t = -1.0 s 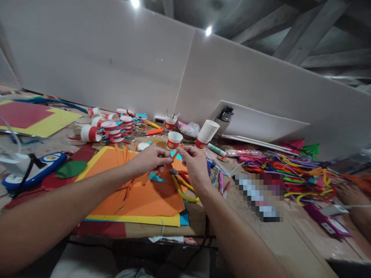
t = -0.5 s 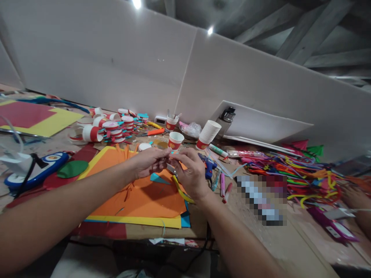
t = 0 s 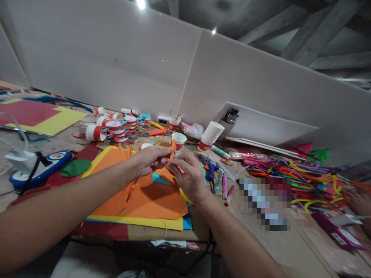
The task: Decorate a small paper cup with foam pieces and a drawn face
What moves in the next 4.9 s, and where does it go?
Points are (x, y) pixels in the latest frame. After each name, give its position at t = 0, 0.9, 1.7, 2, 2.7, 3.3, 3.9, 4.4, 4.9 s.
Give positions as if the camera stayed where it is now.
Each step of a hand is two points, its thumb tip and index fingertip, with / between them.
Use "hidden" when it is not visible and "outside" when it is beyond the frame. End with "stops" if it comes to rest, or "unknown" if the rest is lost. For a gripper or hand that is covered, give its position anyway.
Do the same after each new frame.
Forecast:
small orange foam strip: (173, 149) (170, 156) (174, 155) (175, 156) stops
left hand: (174, 149)/(169, 155) (174, 146)/(170, 152) (177, 153)/(173, 157) (176, 156)/(175, 158) (175, 156)/(174, 159) (175, 157)/(174, 161) (175, 160)/(179, 159) stops
right hand: (170, 164)/(166, 163) (170, 164)/(166, 164) (175, 157)/(174, 157) (176, 155)/(175, 155) (178, 153)/(176, 154) (179, 153)/(178, 155) stops

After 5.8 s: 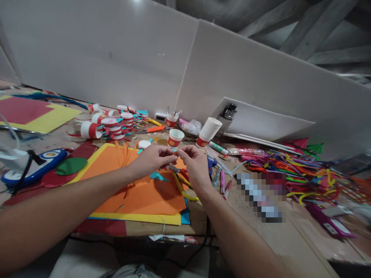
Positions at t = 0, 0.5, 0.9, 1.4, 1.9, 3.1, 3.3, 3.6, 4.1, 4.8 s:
small orange foam strip: (176, 154) (176, 150) (174, 148) (171, 149) (167, 143) (160, 134) (161, 135) (161, 136) stops
scissors with yellow and red handles: (179, 174) (179, 174) (179, 174) (179, 174) (179, 174) (183, 156) (184, 160) (183, 162) stops
left hand: (180, 157)/(177, 161) (176, 152)/(174, 153) (172, 146)/(171, 146) (172, 146)/(173, 146) (166, 141)/(168, 141) (158, 135)/(158, 133) (160, 136)/(158, 135) (158, 137)/(158, 136) (160, 138)/(159, 137) (161, 139)/(159, 139)
right hand: (178, 149)/(179, 152) (179, 149)/(180, 151) (176, 151)/(177, 153) (171, 155)/(172, 157) (172, 158)/(173, 156) (182, 173)/(178, 160) (183, 168)/(178, 162) (183, 167)/(178, 165) (184, 169)/(178, 166) (183, 170)/(180, 169)

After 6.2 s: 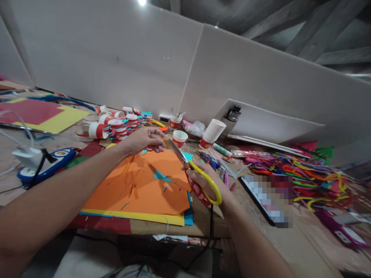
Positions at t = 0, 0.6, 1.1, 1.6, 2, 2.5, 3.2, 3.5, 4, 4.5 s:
small orange foam strip: (165, 141) (169, 146) (173, 154) (181, 146) (178, 151) (173, 148) (158, 143) (156, 147) (156, 152) (156, 154)
scissors with yellow and red handles: (188, 165) (181, 175) (181, 176) (181, 176) (181, 176) (181, 176) (184, 163) (183, 164) (183, 170) (183, 172)
left hand: (165, 142)/(163, 138) (171, 155)/(171, 148) (169, 160)/(178, 157) (177, 150)/(176, 152) (179, 150)/(176, 153) (176, 148)/(171, 151) (161, 149)/(158, 149) (155, 155)/(153, 154) (156, 159)/(153, 159) (156, 161)/(154, 160)
right hand: (185, 171)/(181, 171) (184, 168)/(182, 165) (174, 161)/(171, 164) (187, 151)/(187, 155) (181, 152)/(180, 157) (179, 158)/(180, 163) (187, 178)/(183, 167) (186, 177)/(181, 162) (186, 178)/(181, 168) (184, 178)/(179, 172)

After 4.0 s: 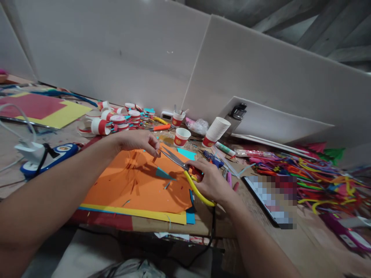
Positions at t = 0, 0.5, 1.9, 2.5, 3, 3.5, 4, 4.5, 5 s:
small orange foam strip: (159, 149) (159, 151) (166, 128) (166, 132) stops
scissors with yellow and red handles: (187, 168) (186, 170) (193, 157) (186, 162) stops
left hand: (158, 157)/(156, 156) (159, 159)/(157, 158) (166, 126)/(164, 128) (165, 130)/(165, 131) stops
right hand: (189, 176)/(184, 167) (187, 177)/(182, 171) (187, 168)/(186, 165) (182, 169)/(182, 172) (183, 170)/(182, 173) (184, 171)/(181, 173) (183, 172)/(183, 174) stops

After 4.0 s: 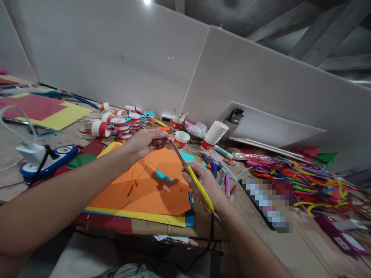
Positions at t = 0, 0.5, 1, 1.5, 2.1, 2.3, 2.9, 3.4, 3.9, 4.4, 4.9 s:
small orange foam strip: (168, 137) (168, 137) (169, 137) (168, 136) (169, 137) (169, 136) (164, 131) (170, 145) (180, 160) (179, 161) hidden
scissors with yellow and red handles: (187, 166) (186, 166) (187, 166) (186, 166) (186, 167) (187, 167) (189, 170) (189, 174) (192, 185) stops
left hand: (166, 134)/(165, 135) (166, 134)/(166, 135) (166, 134)/(166, 135) (166, 134)/(166, 135) (167, 135)/(166, 136) (167, 135)/(167, 136) (165, 130)/(162, 133) (172, 145)/(169, 150) (181, 158)/(175, 161) (182, 161)/(175, 165) (152, 139)/(149, 143)
right hand: (183, 175)/(183, 177) (183, 173)/(182, 176) (183, 175)/(184, 178) (183, 173)/(182, 176) (184, 175)/(185, 180) (184, 175)/(185, 180) (191, 175)/(188, 172) (191, 181)/(191, 176) (180, 166)/(181, 162) (178, 164)/(180, 163) (175, 170)/(175, 169)

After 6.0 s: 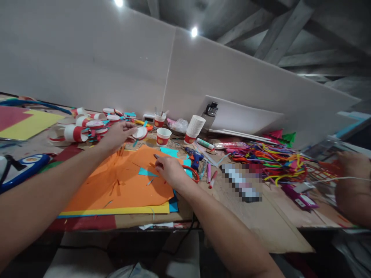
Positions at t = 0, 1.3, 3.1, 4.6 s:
small white cut paper cup with blue foam: (140, 133) (140, 138) (142, 144) (140, 138)
blue hot glue gun: (196, 157) hidden (196, 152) (178, 142)
left hand: (139, 129)/(137, 129) (142, 132)/(143, 131) (150, 143)/(148, 139) (145, 140)/(146, 142)
right hand: (158, 167)/(156, 168) (183, 148)/(184, 151) (195, 153)/(196, 152) (176, 152)/(174, 147)

